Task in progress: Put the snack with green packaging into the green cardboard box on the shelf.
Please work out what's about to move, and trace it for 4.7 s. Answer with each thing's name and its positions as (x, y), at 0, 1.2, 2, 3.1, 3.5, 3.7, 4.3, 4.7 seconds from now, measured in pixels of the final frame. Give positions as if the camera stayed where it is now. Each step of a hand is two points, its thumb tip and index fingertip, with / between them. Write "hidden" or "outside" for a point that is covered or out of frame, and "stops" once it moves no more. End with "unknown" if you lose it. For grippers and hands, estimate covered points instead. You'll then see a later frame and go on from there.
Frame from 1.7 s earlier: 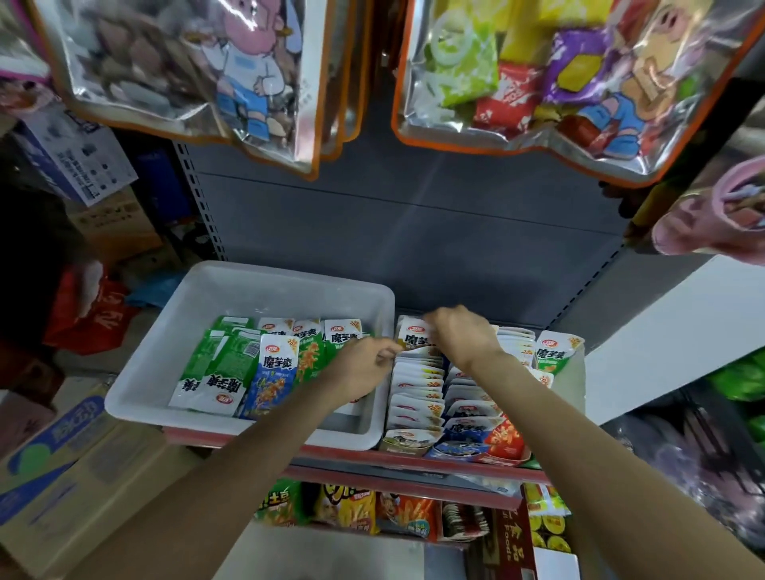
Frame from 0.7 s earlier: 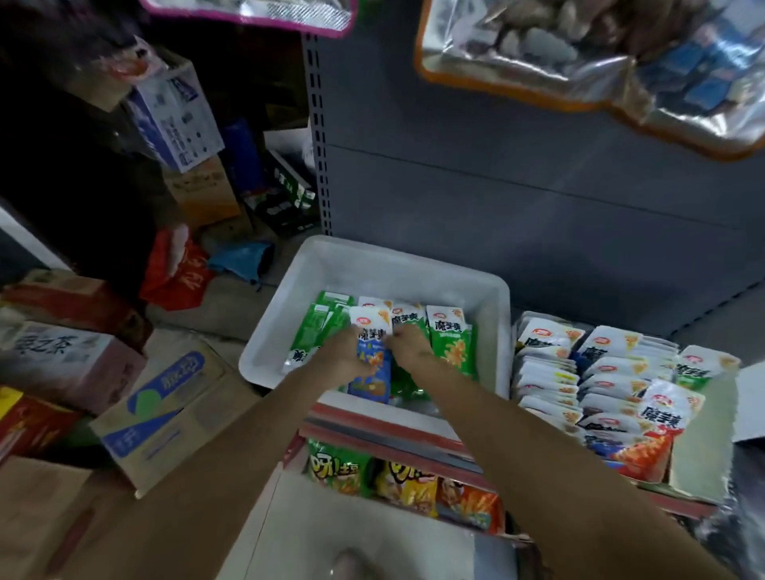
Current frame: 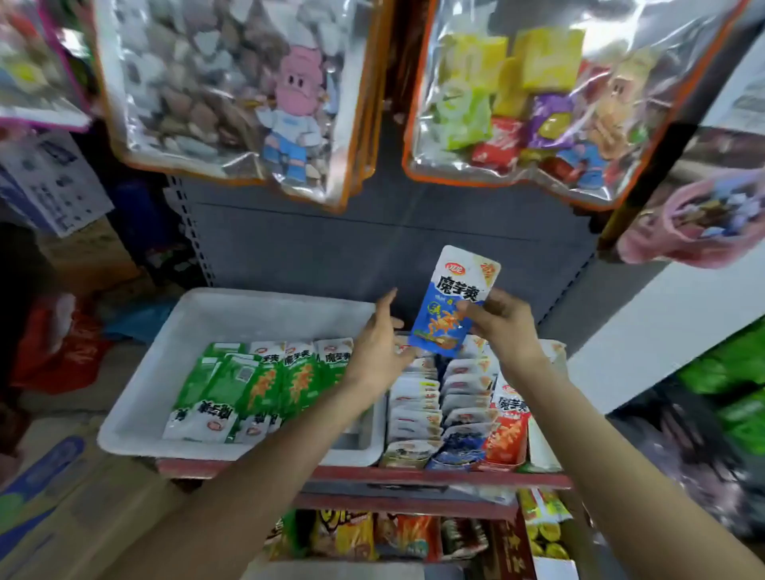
blue snack packet: (454, 301) (467, 347) (463, 354) stops
green snack packet: (333, 364) (333, 364) (341, 382) (350, 334) (546, 354) (593, 353) (539, 382) (542, 377)
left hand: (419, 347)/(394, 288) (444, 376)/(457, 363) (309, 376)/(316, 375) (340, 326)/(351, 321) (526, 350)/(523, 338) (541, 392)/(529, 336) (511, 389)/(507, 331) (525, 368)/(519, 328)
right hand: (457, 307)/(456, 298) (466, 342)/(476, 341) (357, 363)/(344, 344) (357, 353)/(354, 327) (558, 353)/(563, 335) (603, 361)/(608, 342) (561, 363)/(546, 356) (544, 351)/(534, 333)

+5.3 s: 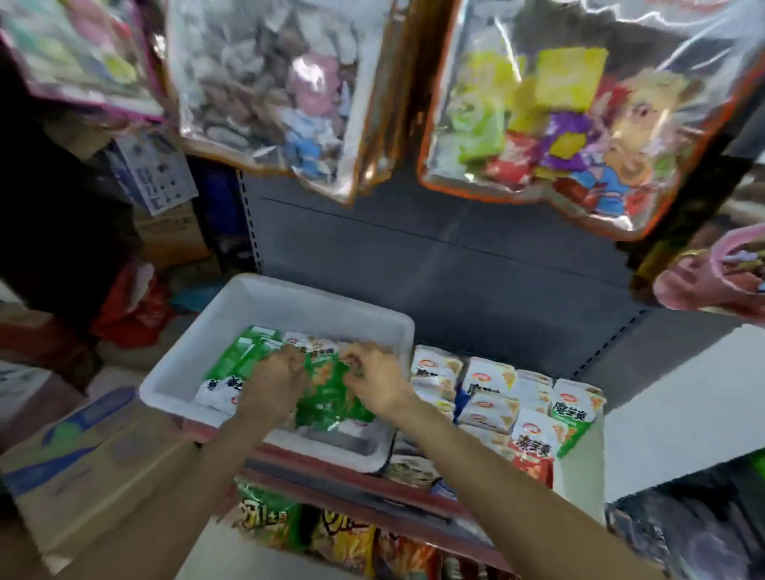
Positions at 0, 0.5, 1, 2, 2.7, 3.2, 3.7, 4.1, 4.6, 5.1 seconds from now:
green snack packet: hidden (318, 382) (318, 386) (611, 400) (571, 433) (565, 409) (571, 418) stops
green snack packet: hidden hidden hidden hidden hidden hidden hidden (315, 383) (314, 383) (361, 342)
left hand: (302, 366)/(299, 369) (263, 400)/(257, 353) (243, 348)/(268, 332) (563, 406)/(549, 366) (529, 416)/(537, 382) (535, 393)/(536, 367) (301, 381)/(300, 375) (258, 383)/(259, 355) (258, 390)/(256, 379) (352, 346)/(347, 301)
right hand: (348, 370)/(344, 354) (320, 405)/(325, 372) (317, 387)/(336, 360) (615, 407)/(619, 385) (595, 413)/(580, 405) (563, 397)/(550, 379) (345, 367)/(338, 361) (321, 388)/(329, 357) (315, 378)/(319, 379) (363, 343)/(381, 318)

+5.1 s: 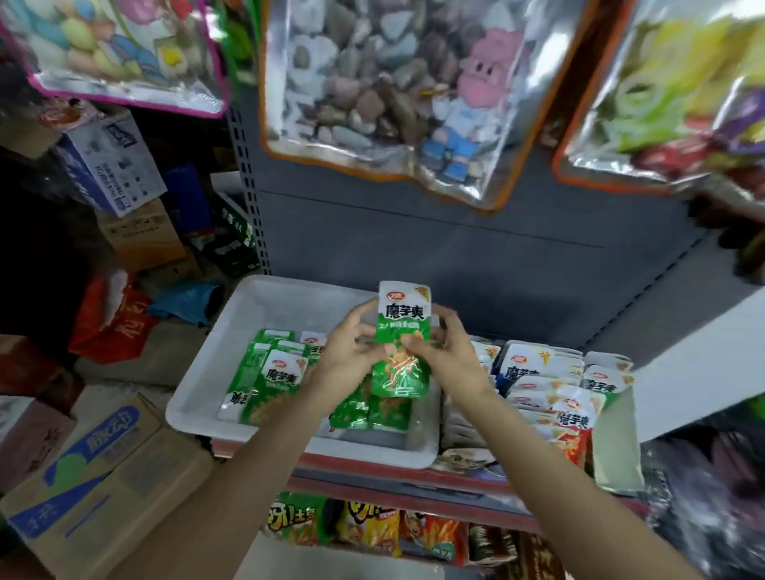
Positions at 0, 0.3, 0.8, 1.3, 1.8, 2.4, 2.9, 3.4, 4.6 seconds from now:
green snack packet: (403, 340) (557, 345) (654, 366) (629, 377) (606, 397) stops
green snack packet: hidden hidden hidden hidden hidden hidden (359, 390) (362, 374) (651, 360)
left hand: (395, 345)/(382, 298) (539, 351)/(534, 297) (581, 409)/(572, 349) (565, 398)/(565, 349) (567, 395)/(568, 354) (410, 371)/(412, 346) (337, 395)/(340, 395) (354, 364)/(352, 372) (589, 400)/(578, 339)
right hand: (404, 340)/(419, 313) (561, 337)/(580, 313) (661, 369)/(663, 349) (630, 379)/(640, 330) (627, 405)/(617, 378) (472, 353)/(452, 335) (370, 392)/(371, 389) (373, 383)/(364, 364) (664, 372)/(663, 355)

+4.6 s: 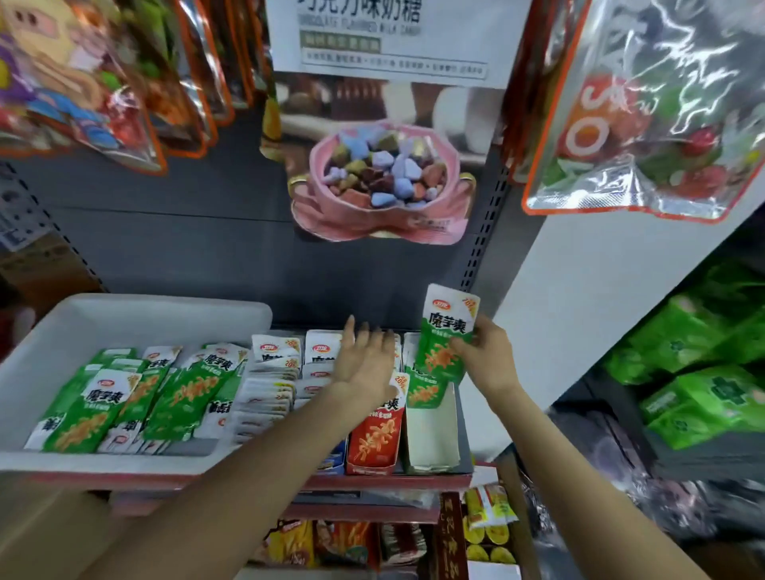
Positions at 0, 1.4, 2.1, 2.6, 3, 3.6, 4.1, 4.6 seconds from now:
green snack packet: (445, 334) (425, 377) (425, 377) (425, 377) (425, 377) hidden hidden hidden
green snack packet: hidden (173, 391) (172, 389) (236, 319) (412, 319) (422, 367) (424, 391) (429, 388)
left hand: (398, 381)/(390, 322) (165, 381)/(163, 377) (173, 389)/(166, 389) (216, 343)/(215, 327) (375, 349)/(377, 319) (386, 378)/(391, 346) (384, 358)/(390, 333) (203, 367)/(203, 362)
right hand: (453, 344)/(449, 327) (177, 368)/(179, 349) (183, 387)/(194, 370) (246, 319)/(249, 319) (422, 326)/(423, 321) (438, 372)/(430, 346) (426, 357)/(417, 337) (237, 358)/(223, 338)

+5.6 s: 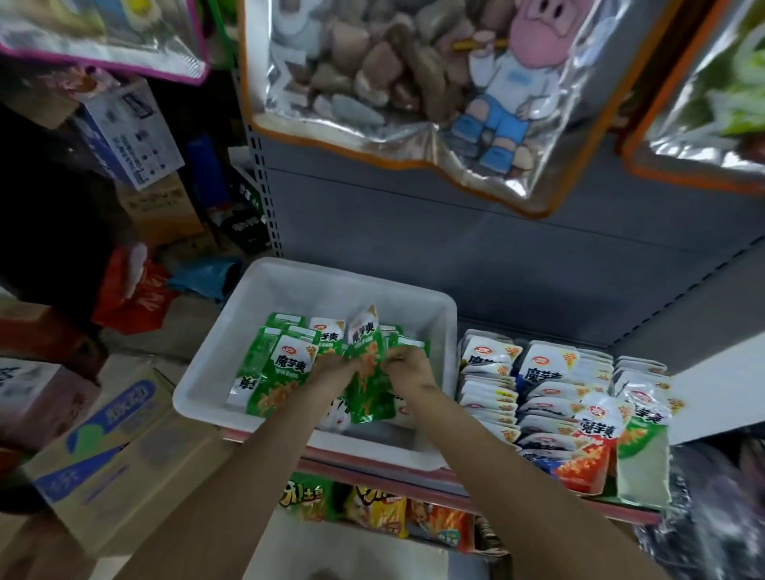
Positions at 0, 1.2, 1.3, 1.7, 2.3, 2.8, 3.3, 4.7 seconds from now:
green snack packet: (367, 365) (665, 410) (656, 423) (641, 424) (640, 423) (640, 423) (640, 423) hidden
green snack packet: hidden (358, 378) (358, 378) (358, 378) (358, 378) (366, 378) (369, 357) (645, 420)
left hand: (369, 362)/(362, 370) (607, 402)/(615, 379) (605, 400)/(613, 377) (609, 398)/(615, 375) (487, 375)/(487, 362) (348, 372)/(344, 388) (361, 367)/(357, 366) (609, 408)/(628, 381)
right hand: (388, 366)/(378, 365) (683, 415)/(689, 380) (676, 419)/(679, 367) (671, 409)/(658, 383) (540, 365)/(521, 349) (372, 389)/(379, 389) (379, 378)/(388, 379) (665, 418)/(664, 372)

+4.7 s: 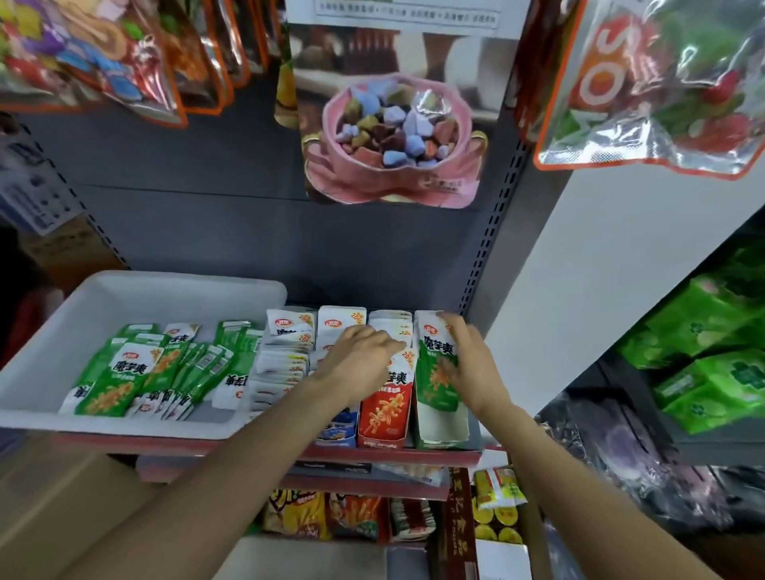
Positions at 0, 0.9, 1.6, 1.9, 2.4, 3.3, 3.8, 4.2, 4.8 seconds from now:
green snack packet: (119, 380) (119, 380) (127, 370) (129, 359) (197, 328) (436, 376) (434, 385) (442, 385) (442, 385)
left hand: (386, 355)/(409, 330) (230, 335)/(240, 320) (126, 400)/(113, 377) (108, 381)/(99, 369) (193, 333)/(182, 339) (380, 357)/(405, 330) (384, 354)/(403, 329) (300, 336)/(309, 323) (147, 381)/(138, 372)
right hand: (444, 358)/(436, 316) (263, 323)/(251, 320) (181, 384)/(175, 359) (181, 387)/(174, 365) (202, 330)/(200, 324) (450, 375)/(446, 333) (458, 391)/(442, 354) (337, 334)/(327, 320) (182, 387)/(179, 352)

